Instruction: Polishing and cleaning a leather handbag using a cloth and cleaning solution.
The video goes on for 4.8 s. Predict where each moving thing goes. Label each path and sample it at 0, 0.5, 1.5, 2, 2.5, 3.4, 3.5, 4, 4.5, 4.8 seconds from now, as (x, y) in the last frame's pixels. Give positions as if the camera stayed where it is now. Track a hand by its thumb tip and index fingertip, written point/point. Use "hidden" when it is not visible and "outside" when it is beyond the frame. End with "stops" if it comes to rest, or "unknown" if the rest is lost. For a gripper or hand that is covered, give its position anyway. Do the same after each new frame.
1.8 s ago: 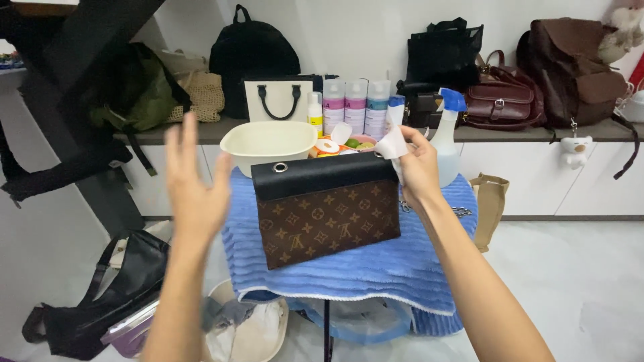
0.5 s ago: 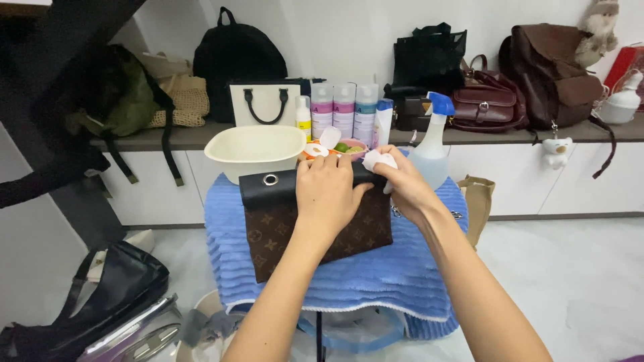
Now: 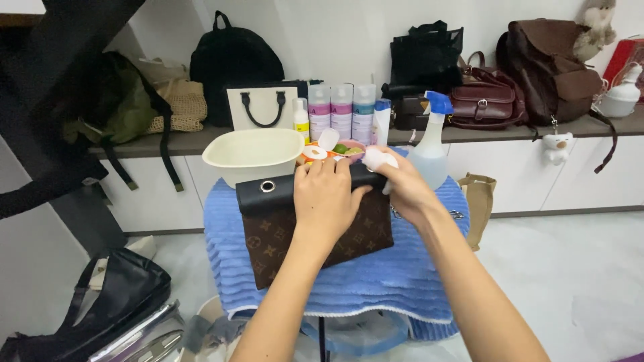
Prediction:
brown monogram handbag with black flap: (316, 225) (316, 221) (317, 222) (313, 224) (310, 213) (302, 217) (303, 219) (307, 216) (311, 211) (305, 216)
white cleaning wipe: (378, 160) (372, 158) (309, 179) (359, 154) (392, 203) (383, 218) (386, 218) (340, 245) (265, 244) (323, 222)
left hand: (363, 191)/(344, 168) (351, 193)/(331, 173) (292, 212)/(273, 190) (290, 215)/(265, 193) (261, 208)/(262, 199) (248, 199)/(265, 205) (251, 200)/(262, 206) (257, 207)/(261, 213) (256, 217)/(260, 221) (260, 210)/(265, 217)
right hand: (369, 162)/(364, 148) (365, 154)/(362, 166) (298, 189)/(287, 179) (359, 158)/(352, 151) (388, 201)/(383, 201) (366, 208)/(371, 194) (362, 221)/(369, 191) (343, 244)/(321, 232) (243, 275)/(229, 267) (330, 233)/(312, 229)

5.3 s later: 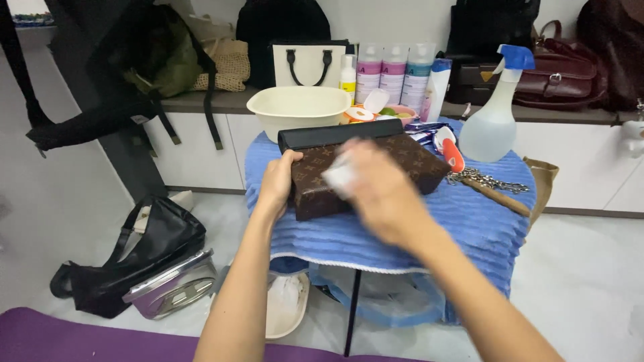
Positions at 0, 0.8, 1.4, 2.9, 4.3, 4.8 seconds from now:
white cleaning wipe: (340, 176) (321, 198) (394, 171) (396, 235) (325, 119) (363, 138)
right hand: (344, 181)/(338, 154) (314, 226)/(309, 227) (398, 160)/(415, 149) (390, 226)/(382, 234) (338, 140)/(321, 132) (328, 147)/(328, 144)

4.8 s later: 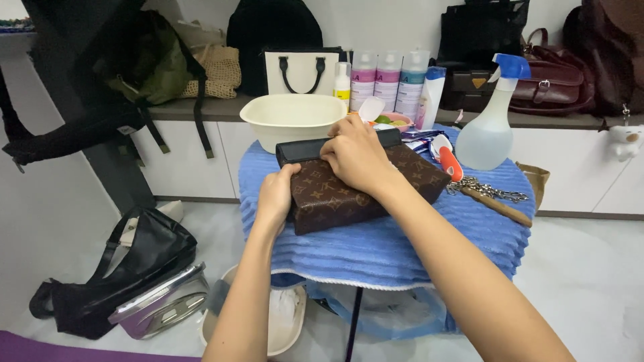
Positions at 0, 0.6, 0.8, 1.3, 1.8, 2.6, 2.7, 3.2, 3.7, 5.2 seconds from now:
brown monogram handbag with black flap: (356, 183) (356, 181) (357, 182) (358, 182) (355, 184) (358, 182) (356, 183) (354, 183) (352, 186) (363, 163)
white cleaning wipe: (377, 161) (396, 171) (398, 172) (369, 174) (369, 174) (369, 174) (369, 174) (362, 154) (382, 137) (463, 177)
left hand: (301, 167)/(304, 181) (300, 166)/(303, 179) (302, 165)/(305, 179) (301, 166)/(304, 178) (307, 166)/(306, 181) (295, 165)/(301, 186) (295, 166)/(300, 186) (303, 166)/(305, 179) (299, 172)/(298, 181) (301, 149)/(296, 140)
right hand: (326, 158)/(326, 155) (329, 149)/(329, 149) (328, 152)/(327, 150) (326, 155)/(326, 158) (350, 124)/(350, 128) (392, 311)/(389, 308) (375, 319)/(391, 314) (322, 171)/(345, 156) (344, 150)/(366, 144) (462, 167)/(461, 153)

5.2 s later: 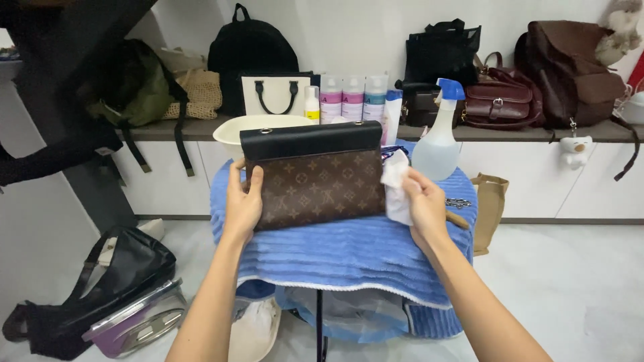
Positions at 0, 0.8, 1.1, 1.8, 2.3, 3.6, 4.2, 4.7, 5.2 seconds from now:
brown monogram handbag with black flap: (315, 177) (315, 178) (315, 182) (316, 183) (316, 181) (335, 203) (330, 202) stops
white cleaning wipe: (396, 187) (386, 156) (388, 167) (397, 221) (400, 217) (419, 204) (375, 227) (379, 231) (338, 196)
left hand: (257, 165)/(254, 158) (259, 172)/(257, 165) (257, 172)/(257, 164) (258, 170)/(260, 164) (256, 168)/(263, 166) (378, 236)/(364, 195) (370, 226)/(355, 200) (362, 214)/(357, 200) (333, 193)/(340, 171)
right hand: (405, 179)/(405, 166) (386, 155)/(388, 141) (393, 155)/(396, 144) (384, 228)/(383, 220) (387, 213)/(395, 209) (420, 194)/(426, 186) (385, 264)/(364, 237) (392, 259)/(366, 240) (349, 214)/(341, 205)

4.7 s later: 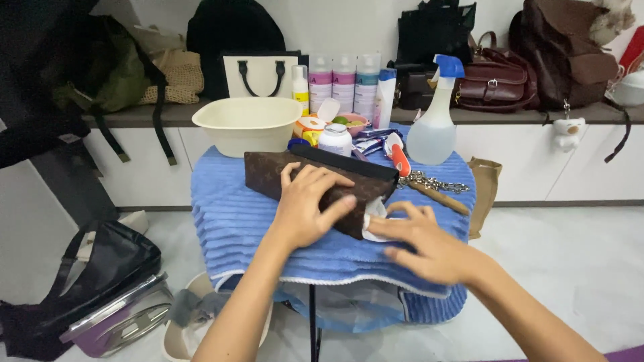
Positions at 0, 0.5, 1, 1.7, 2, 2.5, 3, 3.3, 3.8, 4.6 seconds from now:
white cleaning wipe: (376, 220) (333, 180) (345, 201) (327, 206) (332, 201) (279, 181) (373, 218) (359, 216) (346, 211) (258, 173)
left hand: (356, 201)/(351, 187) (324, 178)/(332, 154) (342, 224)/(351, 192) (327, 222)/(335, 185) (328, 222)/(337, 185) (272, 204)/(286, 168) (369, 233)/(378, 197) (357, 242)/(367, 190) (352, 242)/(352, 184) (254, 190)/(263, 157)
right hand: (389, 249)/(361, 229) (343, 202)/(334, 192) (373, 164)/(337, 178) (370, 161)/(338, 166) (367, 161)/(338, 169) (365, 162)/(341, 173) (371, 160)/(342, 169) (365, 162)/(341, 173) (361, 167)/(338, 176) (354, 169)/(338, 179)

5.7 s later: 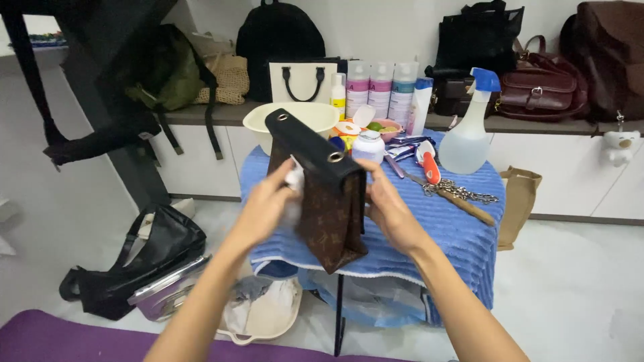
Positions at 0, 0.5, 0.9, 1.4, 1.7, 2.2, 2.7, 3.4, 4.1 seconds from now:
brown monogram handbag with black flap: (318, 191) (306, 181) (324, 155) (331, 164) (333, 164) (329, 165) (326, 165) (330, 165) (332, 155)
white cleaning wipe: (294, 183) (270, 176) (254, 172) (237, 167) (228, 229) hidden hidden hidden hidden
left hand: (295, 193)/(294, 161) (313, 196)/(308, 179) (273, 154)/(272, 145) (226, 171)/(230, 149) (233, 240)/(231, 213) (377, 306)/(378, 312) (391, 299)/(396, 280) (282, 163)/(279, 174) (275, 85)/(277, 105)
right hand: (374, 183)/(353, 160) (329, 217)/(316, 194) (367, 175)/(378, 153) (352, 184)/(378, 160) (372, 160)/(382, 163) (377, 168)/(380, 167) (383, 162)/(385, 154) (357, 203)/(378, 156) (359, 189)/(377, 159)

